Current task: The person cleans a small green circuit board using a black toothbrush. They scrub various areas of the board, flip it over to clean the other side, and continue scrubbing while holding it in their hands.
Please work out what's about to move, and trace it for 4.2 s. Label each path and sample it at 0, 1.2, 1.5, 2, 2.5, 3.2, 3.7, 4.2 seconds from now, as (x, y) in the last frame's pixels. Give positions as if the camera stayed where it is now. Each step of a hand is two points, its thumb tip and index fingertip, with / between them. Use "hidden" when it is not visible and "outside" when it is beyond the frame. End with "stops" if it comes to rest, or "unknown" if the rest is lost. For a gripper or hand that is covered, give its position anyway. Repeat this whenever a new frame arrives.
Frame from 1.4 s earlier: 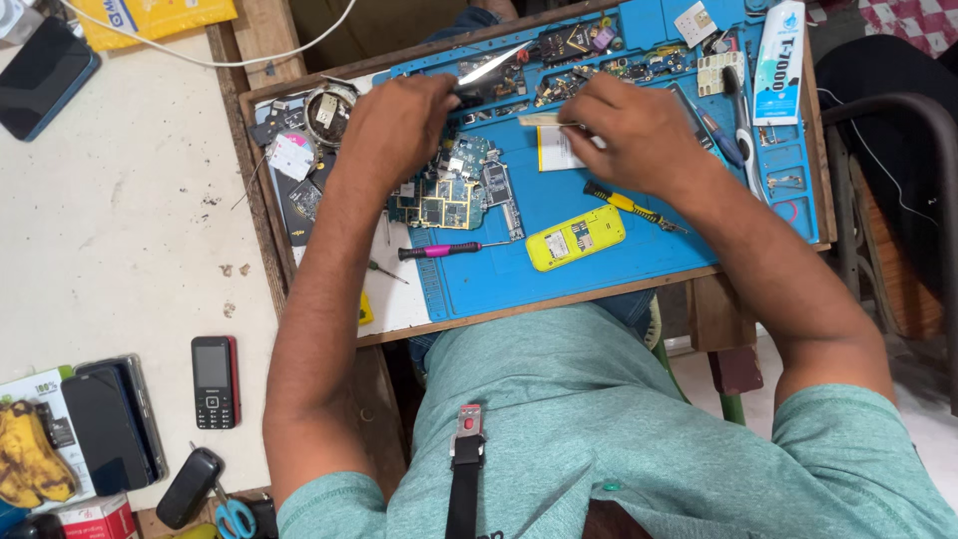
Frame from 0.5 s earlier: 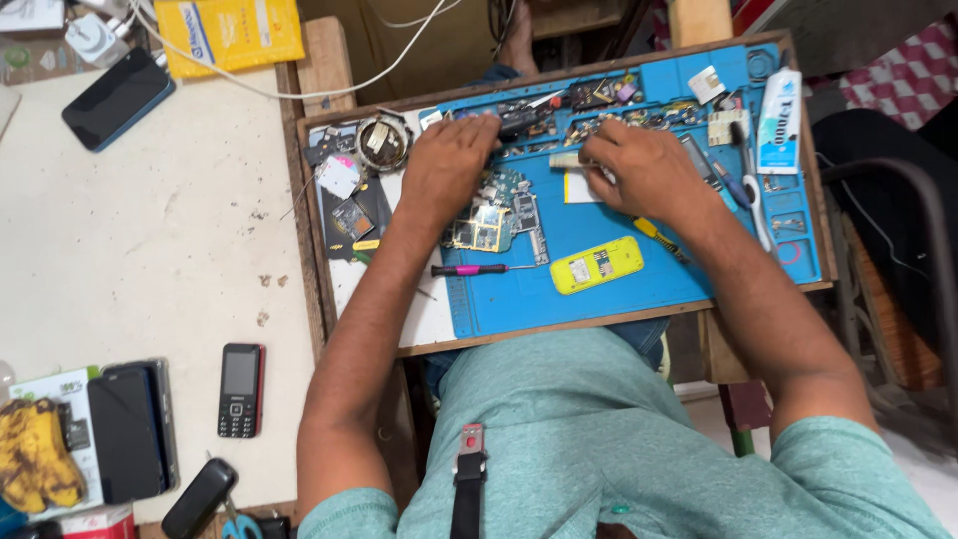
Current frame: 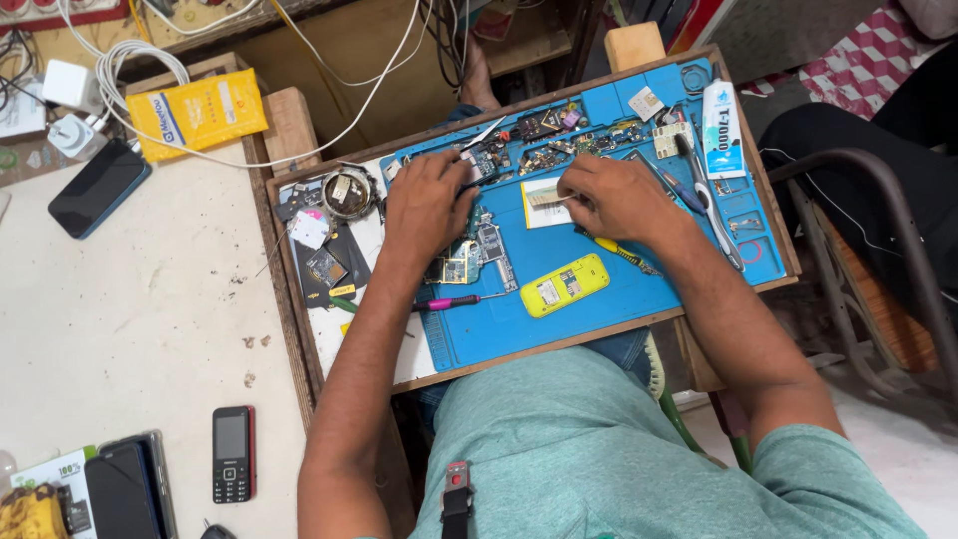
small beige flat plates: (545, 196) (626, 153) (642, 128) (609, 105) (660, 100) (664, 97) (654, 97) (624, 103)
opened phone chassis with blue board: (479, 162) (458, 175) stops
left hand: (473, 194)/(466, 173) (607, 120)/(599, 114) (593, 82)/(594, 79) (600, 77)/(599, 74) (612, 104)/(627, 92) (642, 116)/(637, 91) (635, 65)/(629, 65) (638, 69)/(630, 67)
right hand: (570, 206)/(568, 197) (647, 168)/(651, 152) (655, 142)/(664, 130) (621, 115)/(631, 97) (690, 110)/(696, 100) (662, 121)/(672, 96) (668, 107)/(661, 91) (643, 120)/(637, 93)

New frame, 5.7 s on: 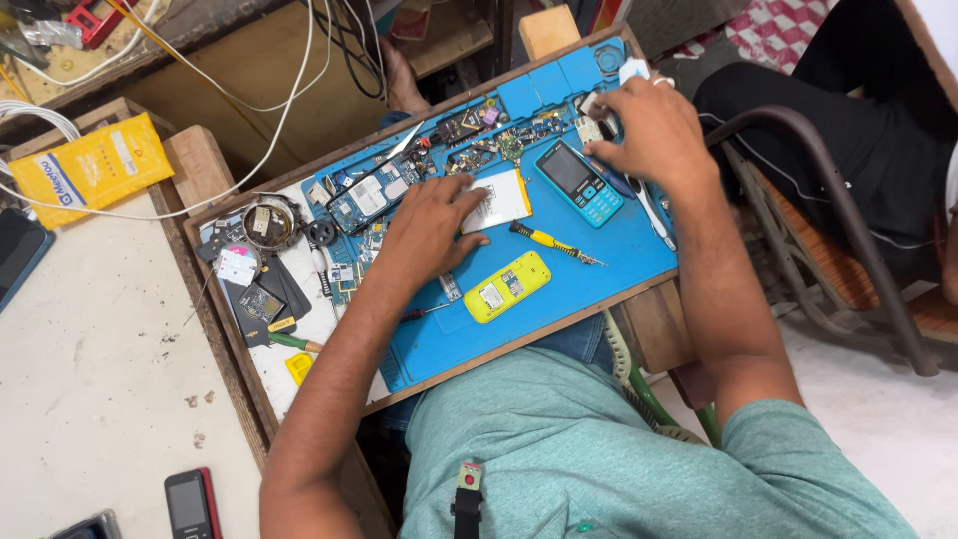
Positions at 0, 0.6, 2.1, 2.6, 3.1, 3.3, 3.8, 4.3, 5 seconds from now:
green circuit board with gold frames: (349, 274) (349, 274) (349, 274) (349, 274) (349, 274) (349, 274) (384, 290) stops
keypad phone with yellow back and dark front: (506, 286) (506, 286) (506, 286) (506, 286) (506, 286) (506, 286) (506, 286) (519, 290) (401, 301)
teal keypad phone: (578, 184) (578, 184) (547, 88) (543, 107) stops
white and orange battery: (495, 201) (497, 199) (481, 196) (477, 212) stops
pink and black screwdriver: (419, 313) (419, 313) (419, 313) (419, 313) (419, 313) (419, 313) (419, 313) (448, 376) hidden
small beige flat plates: (590, 129) (587, 127) hidden (585, 148) stops
gray square stencil plate: (594, 105) (588, 107) hidden (588, 130) stops
wooden tray with blue mat: (464, 240) (464, 240) (464, 240) (464, 240) (489, 232) (487, 246) (453, 251) stops
left hand: (486, 243)/(483, 192) (468, 222)/(479, 196) (474, 246)/(473, 207) (331, 318)/(316, 279) (294, 325)/(235, 282) (305, 320)/(253, 277) (403, 319)/(390, 280) (439, 388)/(441, 369) (415, 286)/(422, 274)
right hand: (590, 151)/(601, 104) (588, 150)/(600, 111) (560, 109)/(556, 89) (653, 110)/(663, 64) (653, 145)/(663, 129) (653, 153)/(662, 140) (558, 305)/(535, 254) (530, 310)/(525, 276) (475, 311)/(470, 292)

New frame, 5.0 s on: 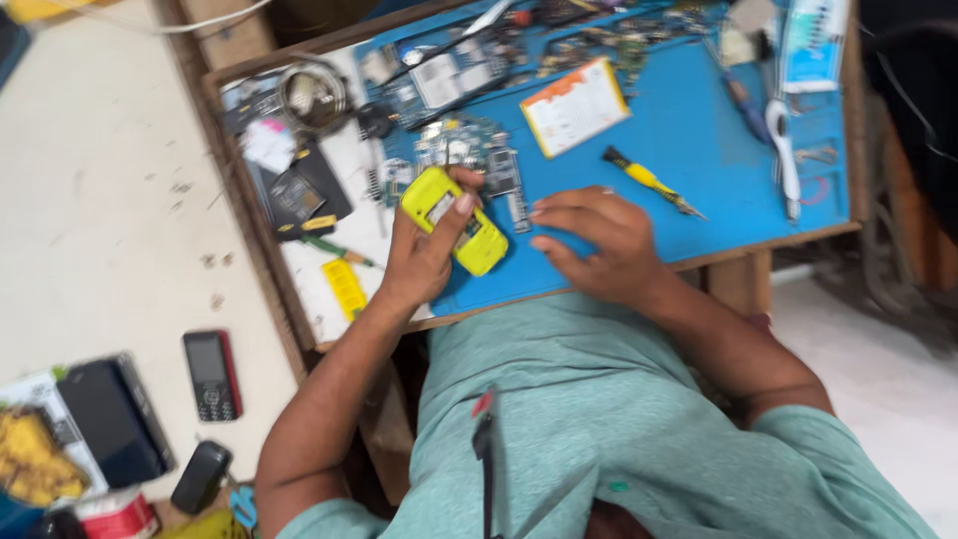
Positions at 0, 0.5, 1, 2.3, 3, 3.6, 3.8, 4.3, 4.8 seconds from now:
green circuit board with gold frames: (433, 203) (433, 203) (433, 203) (433, 203) (436, 213) (427, 217) (435, 212) (456, 225) (471, 205)
black and white toothbrush: (778, 132) (778, 132) (778, 132) (768, 110) (755, 124) (805, 119) (761, 113) (578, 177) (529, 216)
keypad phone with yellow back and dark front: (454, 220) (300, 215) (314, 201) (313, 208) (304, 200) stops
yellow and black screwdriver: (648, 180) (618, 176) (684, 126) (694, 137) stops
left hand: (469, 202)/(477, 185) (333, 232)/(294, 191) (356, 224)/(308, 168) (362, 277)/(310, 204) (427, 268)/(417, 200) (430, 251)/(400, 187) (446, 251)/(408, 183) (439, 240)/(435, 194) (458, 252)/(447, 189)
right hand: (534, 242)/(536, 221) (599, 218)/(602, 167) (681, 139)/(696, 103) (789, 95)/(811, 75) (748, 144)/(772, 102) (793, 129)/(818, 92) (735, 137)/(751, 105) (561, 199)/(562, 156) (536, 238)/(507, 203)

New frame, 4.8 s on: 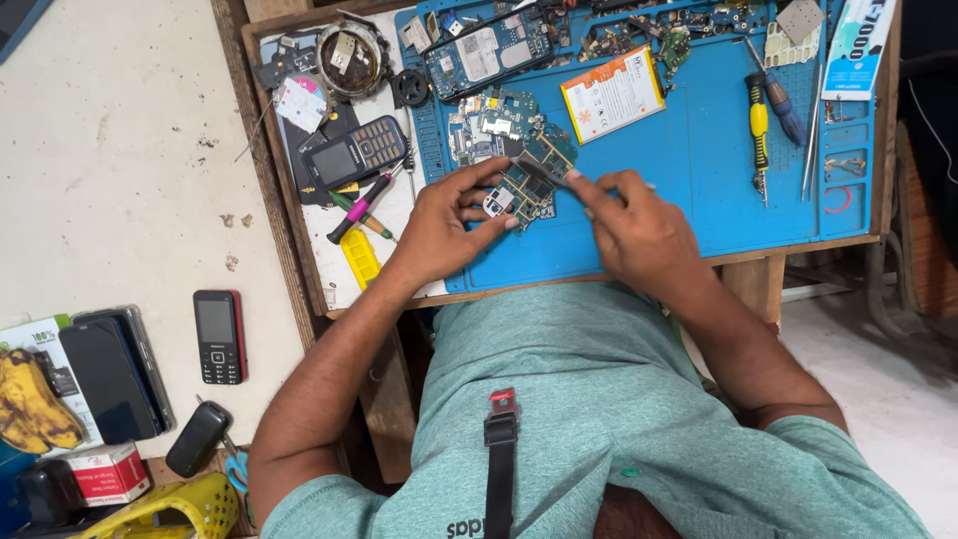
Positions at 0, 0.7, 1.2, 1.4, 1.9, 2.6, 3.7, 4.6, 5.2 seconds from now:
black and white toothbrush: (587, 195) (600, 178) (597, 180) (606, 164) (602, 167) (568, 204) (569, 202) (566, 220) (644, 174)
right hand: (592, 217)/(570, 179) (604, 212)/(581, 170) (608, 198)/(591, 163) (611, 187)/(600, 145) (608, 195)/(589, 159) (587, 223)/(563, 186) (578, 228)/(556, 190) (581, 248)/(557, 207) (645, 194)/(642, 160)

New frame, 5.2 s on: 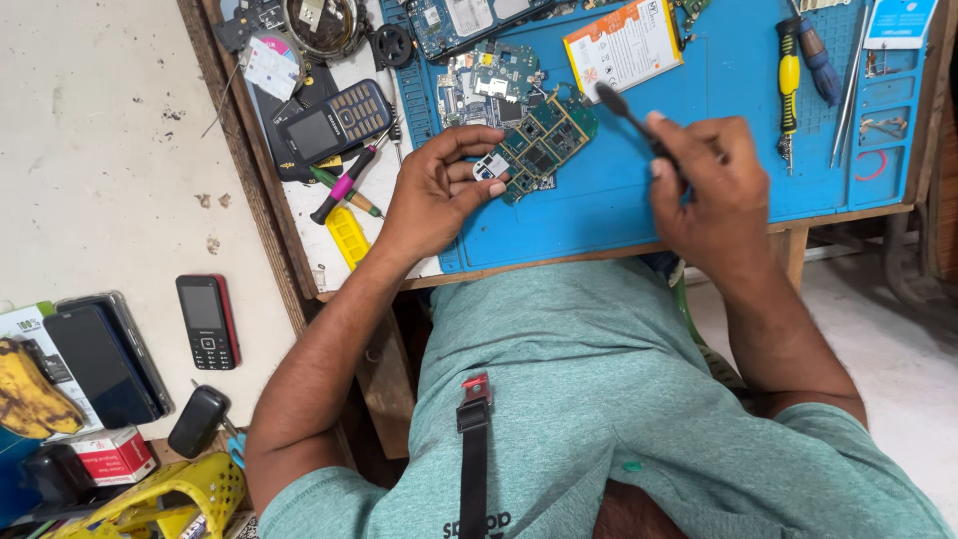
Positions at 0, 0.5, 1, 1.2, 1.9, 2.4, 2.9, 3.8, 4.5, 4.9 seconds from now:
green circuit board with gold frames: (537, 147) (539, 149) (536, 147) (533, 147) (533, 148) (533, 146) (532, 153) (522, 189) stops
black and white toothbrush: (656, 141) (686, 112) (573, 193) (570, 195) (567, 188) (566, 187) (589, 176) (607, 170) (600, 166) (597, 171)
left hand: (499, 188)/(497, 135) (500, 189)/(500, 138) (502, 182)/(501, 141) (502, 181)/(500, 143) (500, 180)/(499, 139) (499, 180)/(500, 141) (496, 182)/(500, 145) (477, 171)/(484, 131) (480, 193)/(489, 155) (484, 191)/(493, 155)
right hand: (656, 163)/(654, 125) (694, 141)/(695, 106) (596, 218)/(562, 191) (592, 225)/(560, 193) (590, 216)/(556, 182) (592, 217)/(556, 183) (601, 197)/(579, 167) (547, 216)/(561, 216) stops

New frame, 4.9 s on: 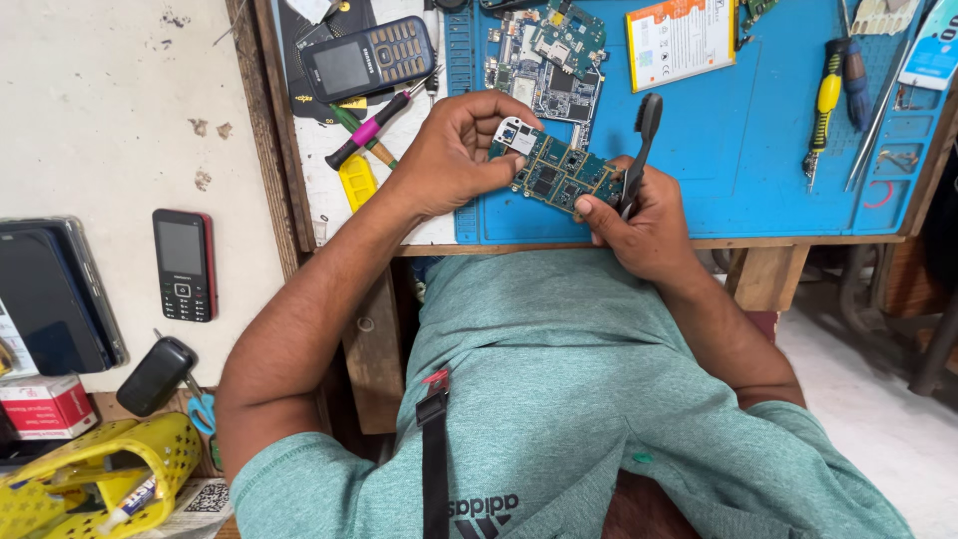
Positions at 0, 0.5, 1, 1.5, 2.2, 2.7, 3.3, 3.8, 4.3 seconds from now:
green circuit board with gold frames: (558, 171) (558, 175) (559, 179) (558, 180) (561, 172) (576, 158) (579, 167) (562, 140) (554, 146)
left hand: (519, 165)/(537, 127) (522, 164)/(537, 132) (524, 171)/(536, 140) (521, 173)/(534, 140) (525, 165)/(540, 131) (547, 196)/(559, 91) (552, 215)/(574, 114) (525, 131)/(531, 70) (518, 130)/(528, 79)
right hand: (579, 199)/(590, 199) (580, 205)/(592, 203) (581, 207)/(591, 201) (580, 205)/(593, 201) (582, 198)/(589, 164) (611, 176)/(591, 149) (608, 173)/(590, 150) (609, 184)/(583, 168) (616, 180)/(595, 174)

